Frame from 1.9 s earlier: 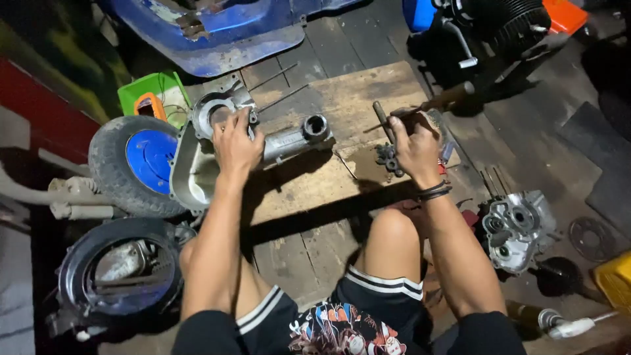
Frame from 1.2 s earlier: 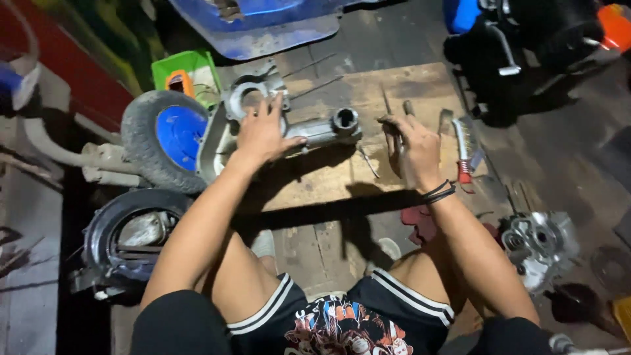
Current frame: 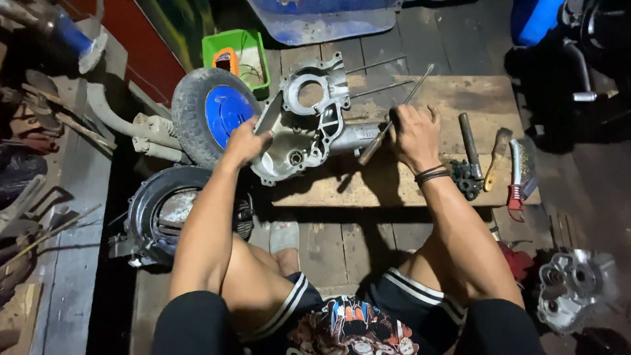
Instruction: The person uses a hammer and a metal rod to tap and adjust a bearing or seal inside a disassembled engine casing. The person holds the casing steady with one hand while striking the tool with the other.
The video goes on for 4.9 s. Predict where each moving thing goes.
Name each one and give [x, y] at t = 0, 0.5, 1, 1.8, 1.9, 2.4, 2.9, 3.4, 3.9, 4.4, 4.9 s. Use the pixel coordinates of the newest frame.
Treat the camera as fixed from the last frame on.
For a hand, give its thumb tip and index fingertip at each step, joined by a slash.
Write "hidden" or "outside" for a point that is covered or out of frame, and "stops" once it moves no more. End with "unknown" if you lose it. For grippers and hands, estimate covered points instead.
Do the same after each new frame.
silver engine casing with long arm: [311, 129] [312, 131] [330, 119] [356, 112] stops
long wooden-handled screwdriver: [391, 120] [428, 133] [513, 129] [516, 134] [527, 137] [527, 127] [512, 130] [498, 132] [491, 122] stops
left hand: [271, 135]/[263, 125] [267, 132]/[259, 128] [282, 125]/[273, 118] [315, 109]/[301, 96] [317, 105]/[307, 95] [307, 115]/[293, 120] [307, 117]/[299, 115] [309, 112]/[299, 113] [306, 117]/[298, 106] stops
right hand: [393, 126]/[395, 115] [443, 114]/[435, 101] [501, 111]/[486, 109] [501, 119]/[491, 113] [513, 119]/[504, 111] [504, 117]/[499, 119] [494, 118]/[491, 118] [480, 118]/[478, 119] [473, 111]/[471, 115] [471, 107]/[467, 120] [472, 110]/[471, 123]

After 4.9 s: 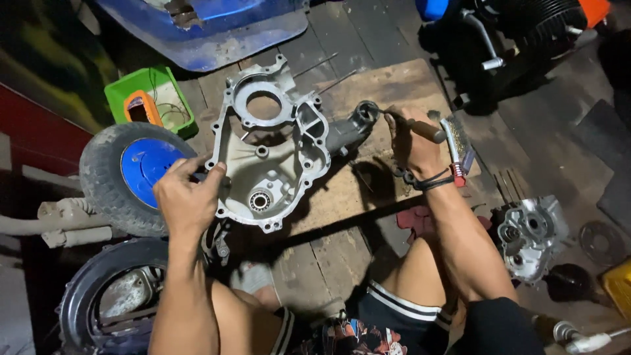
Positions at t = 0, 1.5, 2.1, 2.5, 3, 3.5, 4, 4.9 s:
silver engine casing with long arm: [277, 146] [277, 146] [277, 148] [279, 149] [279, 151] [281, 152] [286, 156] [296, 161]
long wooden-handled screwdriver: [407, 123] [404, 122] [401, 120] [422, 122] [406, 131] [412, 132] [405, 126] [410, 130]
left hand: [223, 169]/[213, 159] [222, 171]/[213, 161] [225, 173]/[215, 166] [226, 173]/[217, 162] [226, 177]/[217, 166] [224, 177]/[215, 166] [231, 179]/[220, 167] [242, 186]/[233, 171]
right hand: [390, 114]/[394, 124] [385, 114]/[388, 128] [386, 116]/[394, 122] [401, 113]/[403, 115] [391, 119]/[396, 133] [389, 119]/[390, 123] [391, 123]/[401, 131] [399, 138]/[403, 134]

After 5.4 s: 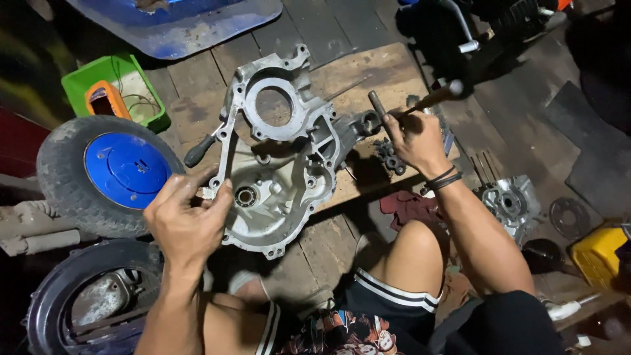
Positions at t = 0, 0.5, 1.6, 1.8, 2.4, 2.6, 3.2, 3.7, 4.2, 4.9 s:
long wooden-handled screwdriver: [419, 106] [415, 111] [403, 128] [401, 131] [416, 138] [413, 142] [414, 131] [412, 136] [420, 116] [421, 121]
left hand: [222, 184]/[212, 170] [227, 185]/[219, 172] [229, 184]/[220, 170] [229, 183]/[220, 171] [212, 176]/[202, 165] [212, 171]/[201, 160] [213, 174]/[202, 164] stops
right hand: [388, 119]/[395, 133] [388, 125]/[398, 133] [381, 138]/[386, 143] [388, 139]/[393, 141] [382, 129]/[386, 131] [383, 126]/[387, 131] [388, 130]/[384, 126] [383, 130]/[383, 128] [392, 132]/[392, 134] [389, 130]/[393, 136]

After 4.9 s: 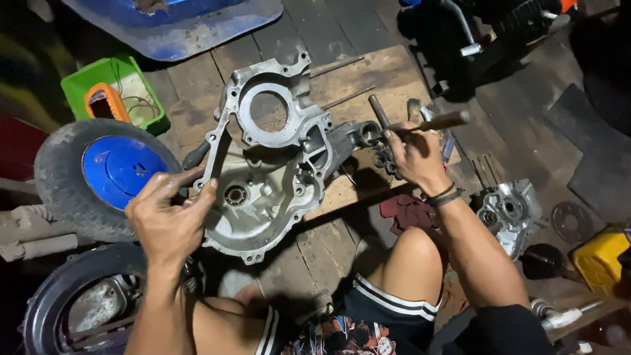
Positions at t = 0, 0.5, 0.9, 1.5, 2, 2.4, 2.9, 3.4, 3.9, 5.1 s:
long wooden-handled screwdriver: [421, 126] [419, 133] [412, 126] [418, 133] [410, 136] [407, 130] [417, 121] [413, 120] [411, 124] [420, 125]
left hand: [212, 182]/[198, 174] [203, 174]/[190, 162] [205, 174]/[190, 162] [209, 171]/[196, 160] [208, 169]/[197, 160] [215, 175]/[201, 166] [212, 170]/[198, 163] [212, 169]/[201, 160] [212, 173]/[200, 164] [215, 173]/[201, 165]
right hand: [388, 134]/[393, 141] [387, 133]/[386, 132] [383, 130]/[385, 128] [388, 135]/[386, 134] [382, 132]/[379, 131] [387, 134]/[383, 128] [384, 126]/[389, 129] [385, 127]/[388, 130] [381, 128]/[385, 128] [390, 133]/[394, 133]

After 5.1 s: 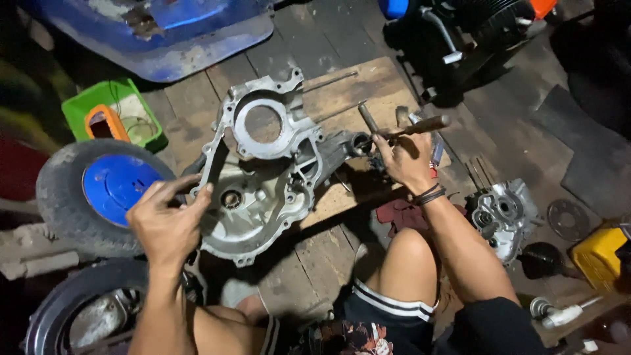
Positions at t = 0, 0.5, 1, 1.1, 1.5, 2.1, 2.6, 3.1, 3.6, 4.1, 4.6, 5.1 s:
silver engine casing with long arm: [268, 166] [260, 167] [248, 170] [246, 172] [233, 180] [227, 170] [223, 165] [224, 164] [228, 164] [246, 164] [246, 168] [253, 175]
long wooden-handled screwdriver: [406, 131] [443, 117] [356, 133] [347, 135] [328, 154] [313, 154] [307, 156] [305, 150] [312, 152] [327, 156] [332, 159] [400, 153]
left hand: [210, 186]/[196, 180] [198, 189]/[188, 181] [189, 192]/[177, 186] [187, 196]/[175, 188] [183, 203]/[172, 198] [174, 188]/[164, 185] [170, 184]/[165, 183] [177, 208]/[168, 205] [185, 212]/[187, 207] [200, 204]/[194, 200] [211, 186]/[179, 195] [236, 143]/[205, 106]
right hand: [378, 141]/[382, 140] [403, 121]/[395, 126] [347, 159]/[358, 137] [345, 161]/[353, 133] [337, 163]/[343, 136] [328, 153]/[337, 127] [329, 147]/[328, 117] [322, 140]/[326, 111] [327, 141]/[332, 112] [339, 146]/[344, 115] [340, 157]/[349, 124] [379, 143]/[389, 125]

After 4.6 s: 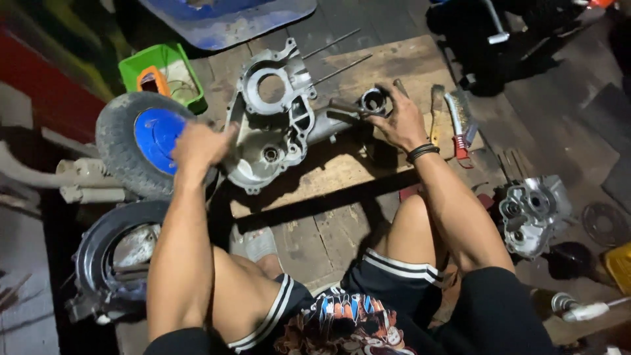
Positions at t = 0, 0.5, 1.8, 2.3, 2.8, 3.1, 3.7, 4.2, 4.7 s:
silver engine casing with long arm: [277, 121] [282, 128] [290, 127] stops
long wooden-handled screwdriver: [359, 110] [430, 103] [413, 74] stops
small metal pliers: [369, 153] [369, 153] [369, 153] [362, 153] [394, 114] [385, 119] [382, 121] [383, 118] [376, 116]
left hand: [244, 131]/[215, 140] [270, 95]/[246, 56] [277, 103]/[251, 61] [276, 103]/[252, 61] [272, 103]/[256, 68] [277, 107]/[256, 70] [276, 106]/[255, 68] [276, 107]/[255, 67] [273, 103]/[253, 64]
right hand: [366, 121]/[378, 89] [407, 112]/[419, 94] [371, 153]/[380, 149] [381, 159]/[371, 152] [415, 130]/[411, 127] [396, 131]/[393, 125] [401, 127]/[396, 124] [408, 117]/[398, 120] [390, 119]/[388, 121]

